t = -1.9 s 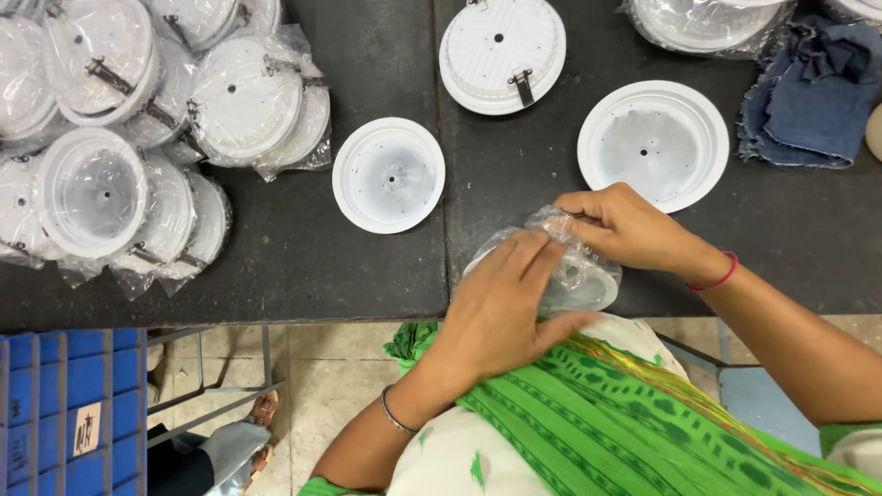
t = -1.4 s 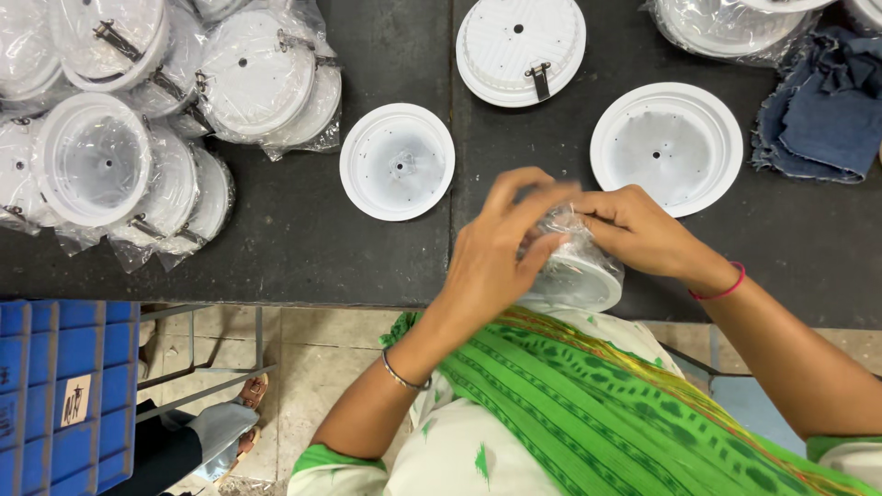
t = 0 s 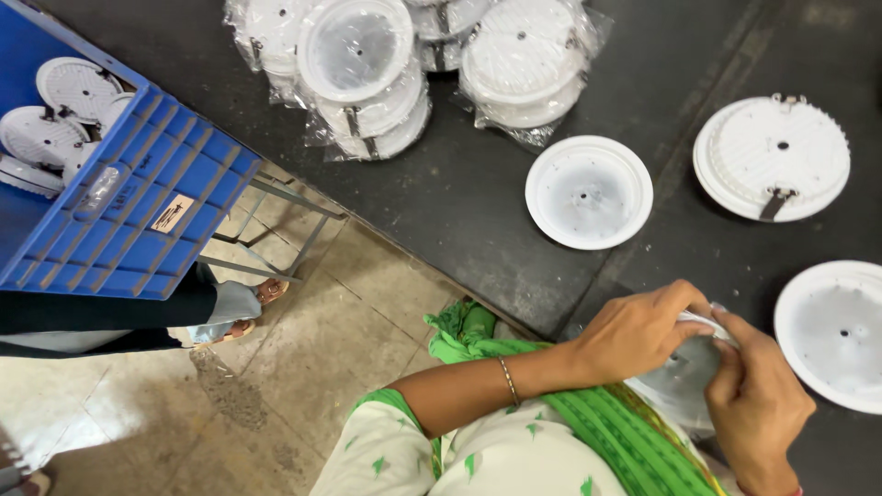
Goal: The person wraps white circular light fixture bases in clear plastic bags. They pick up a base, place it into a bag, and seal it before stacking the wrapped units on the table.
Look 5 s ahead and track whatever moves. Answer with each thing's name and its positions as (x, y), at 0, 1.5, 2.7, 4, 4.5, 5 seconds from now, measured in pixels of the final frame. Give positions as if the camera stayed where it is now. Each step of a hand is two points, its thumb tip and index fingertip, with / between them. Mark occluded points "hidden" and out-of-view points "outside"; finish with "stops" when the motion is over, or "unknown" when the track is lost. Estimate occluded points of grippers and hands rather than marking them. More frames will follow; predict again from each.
white round fixture base in clear bag: (685, 372) (491, 231) outside hidden hidden hidden
small white round fixture base: (588, 193) (588, 193) (588, 193) (588, 193) (587, 191) (606, 203)
left hand: (703, 332)/(698, 309) (476, 185)/(493, 183) (680, 288)/(683, 288) (747, 348)/(753, 340) (617, 265)/(626, 230) (564, 232)/(564, 215)
right hand: (733, 339)/(724, 319) (538, 221)/(567, 207) outside outside unknown

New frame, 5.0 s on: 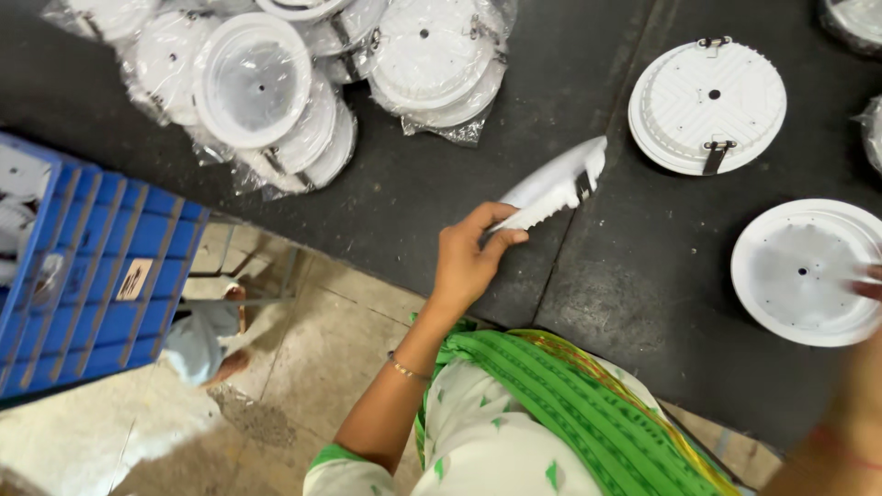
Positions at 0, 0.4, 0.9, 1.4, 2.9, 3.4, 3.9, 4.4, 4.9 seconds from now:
small white round fixture base: (554, 186) (560, 232) (537, 225) (533, 227) (509, 228) stops
left hand: (515, 231)/(511, 214) (501, 223)/(509, 222) (477, 210)/(487, 212) (473, 211)/(485, 212) (533, 349)/(548, 333) (355, 360)/(365, 348) (265, 356)/(269, 344) (166, 303)/(168, 285) (28, 214)/(25, 203)
right hand: (855, 286)/(865, 261) (623, 244)/(623, 224) (588, 243)/(595, 223) (583, 249)/(592, 227) (615, 311)/(602, 297) (384, 353)/(382, 339) (268, 391)/(266, 377) (200, 301)/(186, 289) (139, 249)/(138, 240)

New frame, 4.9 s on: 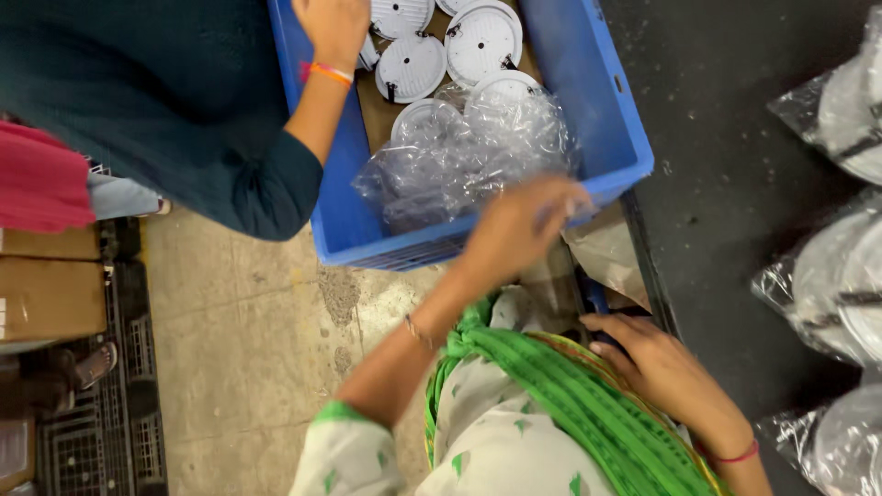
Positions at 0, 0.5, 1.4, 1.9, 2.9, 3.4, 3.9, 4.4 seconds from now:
crumpled clear plastic bags: (489, 154) (501, 161) (615, 217) (736, 277) outside outside outside outside
clear plastic bag: hidden hidden (503, 154) (538, 32) outside outside outside outside
left hand: (561, 213)/(573, 202) (474, 98)/(460, 91) (536, 86)/(506, 40) (488, 17)/(497, 9) (760, 452)/(771, 434) outside outside outside
right hand: (595, 351)/(589, 320) (577, 301)/(572, 274) unknown

